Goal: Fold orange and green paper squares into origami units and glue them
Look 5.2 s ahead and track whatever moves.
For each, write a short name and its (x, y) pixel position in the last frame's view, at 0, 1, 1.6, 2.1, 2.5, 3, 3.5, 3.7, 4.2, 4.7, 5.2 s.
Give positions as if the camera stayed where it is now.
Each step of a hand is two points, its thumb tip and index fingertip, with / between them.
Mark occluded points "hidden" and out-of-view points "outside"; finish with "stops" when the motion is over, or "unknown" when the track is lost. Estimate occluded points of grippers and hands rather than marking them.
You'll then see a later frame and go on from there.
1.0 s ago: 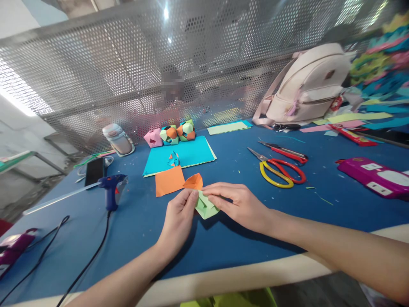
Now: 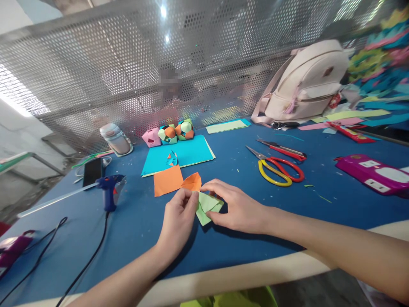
light green folded paper unit: (207, 207) (206, 196) (208, 198) (207, 201) (207, 202) (208, 203) (209, 206) (209, 206) (208, 209) (207, 201) (208, 205)
left hand: (198, 192)/(196, 205) (194, 192)/(199, 192) (203, 204)/(203, 193) (199, 194)/(202, 197) (199, 195)/(203, 197) (197, 195)/(198, 196) (196, 196)/(199, 200) (195, 198)/(198, 202) (202, 200)/(199, 203) (202, 195)/(199, 192) (205, 196)/(208, 195)
right hand: (211, 212)/(199, 195) (211, 188)/(212, 191) (211, 184)/(214, 190) (211, 189)/(212, 192) (212, 191)/(206, 188) (214, 193)/(208, 197) (217, 194)/(212, 202) (218, 194)/(213, 203) (215, 195)/(206, 194) (211, 190)/(217, 196) (208, 196)/(207, 194)

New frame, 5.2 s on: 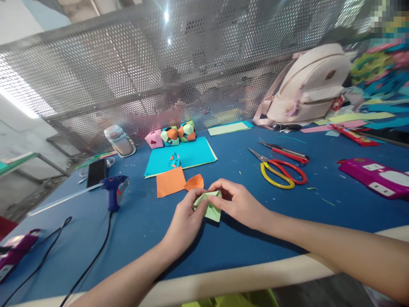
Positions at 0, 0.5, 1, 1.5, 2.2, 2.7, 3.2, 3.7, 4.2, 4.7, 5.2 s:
left hand: (208, 198)/(210, 197) (204, 195)/(207, 193) (199, 194)/(207, 192) (200, 194)/(209, 194) (204, 195)/(203, 199) (200, 194)/(204, 195) (201, 195)/(201, 200) (206, 197)/(210, 191) (205, 193)/(212, 195) stops

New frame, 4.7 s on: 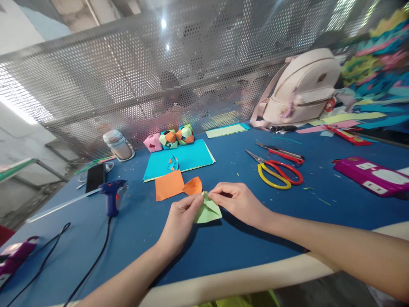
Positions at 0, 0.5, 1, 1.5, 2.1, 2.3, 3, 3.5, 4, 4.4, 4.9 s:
light green folded paper unit: (208, 210) (207, 211) (209, 214) (209, 218) (204, 210) (207, 211) (205, 212) (206, 210) (207, 211) (201, 209) (177, 190)
left hand: (204, 197)/(212, 198) (205, 197)/(211, 199) (207, 199)/(211, 203) (205, 201)/(207, 210) (200, 196)/(202, 202) (204, 200)/(205, 203) (200, 210)/(205, 206) (200, 208)/(205, 209) (203, 207)/(207, 208) (196, 205)/(196, 208) (177, 192)/(179, 185)
right hand: (211, 194)/(210, 203) (208, 195)/(210, 202) (209, 197)/(210, 203) (207, 198)/(205, 203) (207, 202)/(212, 206) (208, 199)/(212, 205) (208, 204)/(212, 209) (208, 204)/(212, 208) (210, 205)/(214, 209) (207, 200)/(210, 205) (198, 182)/(198, 179)

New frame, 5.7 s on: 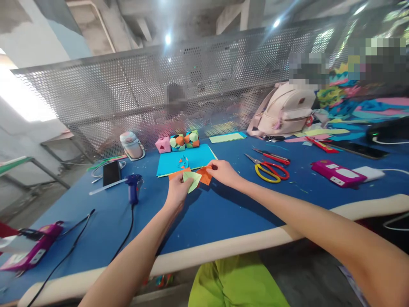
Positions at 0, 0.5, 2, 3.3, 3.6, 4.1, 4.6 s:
light green folded paper unit: (192, 180) (199, 182) (199, 184) (196, 179) (199, 175) (202, 174) (199, 177)
orange folded paper unit: (204, 176) (208, 175) (210, 175) (206, 184) (207, 182) (208, 178) (205, 182)
left hand: (195, 178)/(194, 176) (200, 179)/(198, 179) (199, 178)/(196, 179) (203, 181)/(199, 182) (204, 177)/(206, 177) (207, 180)/(207, 170) (202, 183)/(205, 172)

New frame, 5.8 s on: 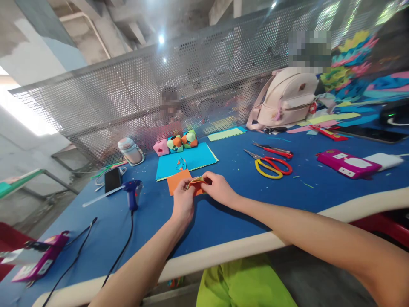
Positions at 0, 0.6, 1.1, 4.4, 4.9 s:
blue hot glue gun: (133, 190) (133, 190) (133, 190) (126, 186) (129, 182)
right hand: (202, 184)/(203, 185) (202, 181)/(202, 182) (202, 185)/(206, 188) (125, 200)/(139, 199) (131, 195)/(138, 191)

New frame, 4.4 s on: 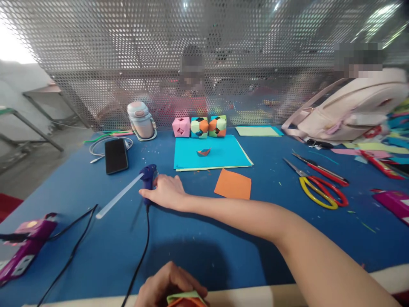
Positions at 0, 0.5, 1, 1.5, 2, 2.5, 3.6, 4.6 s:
light green folded paper unit: hidden hidden (168, 299) (189, 189) (194, 192) (195, 193) (209, 202) (219, 208)
orange folded paper unit: hidden hidden outside (193, 193) (200, 203) (198, 207) (206, 208) (220, 221)
blue hot glue gun: (149, 178) (155, 175) (250, 173) (276, 192) (243, 203) (231, 212) (243, 193) (246, 197)
right hand: (138, 192)/(153, 190) (147, 186)/(155, 182) (224, 185)/(218, 182) (246, 202)/(240, 206) (232, 215)/(232, 214) (228, 224)/(228, 221) (227, 203)/(228, 202) (227, 208)/(228, 205)

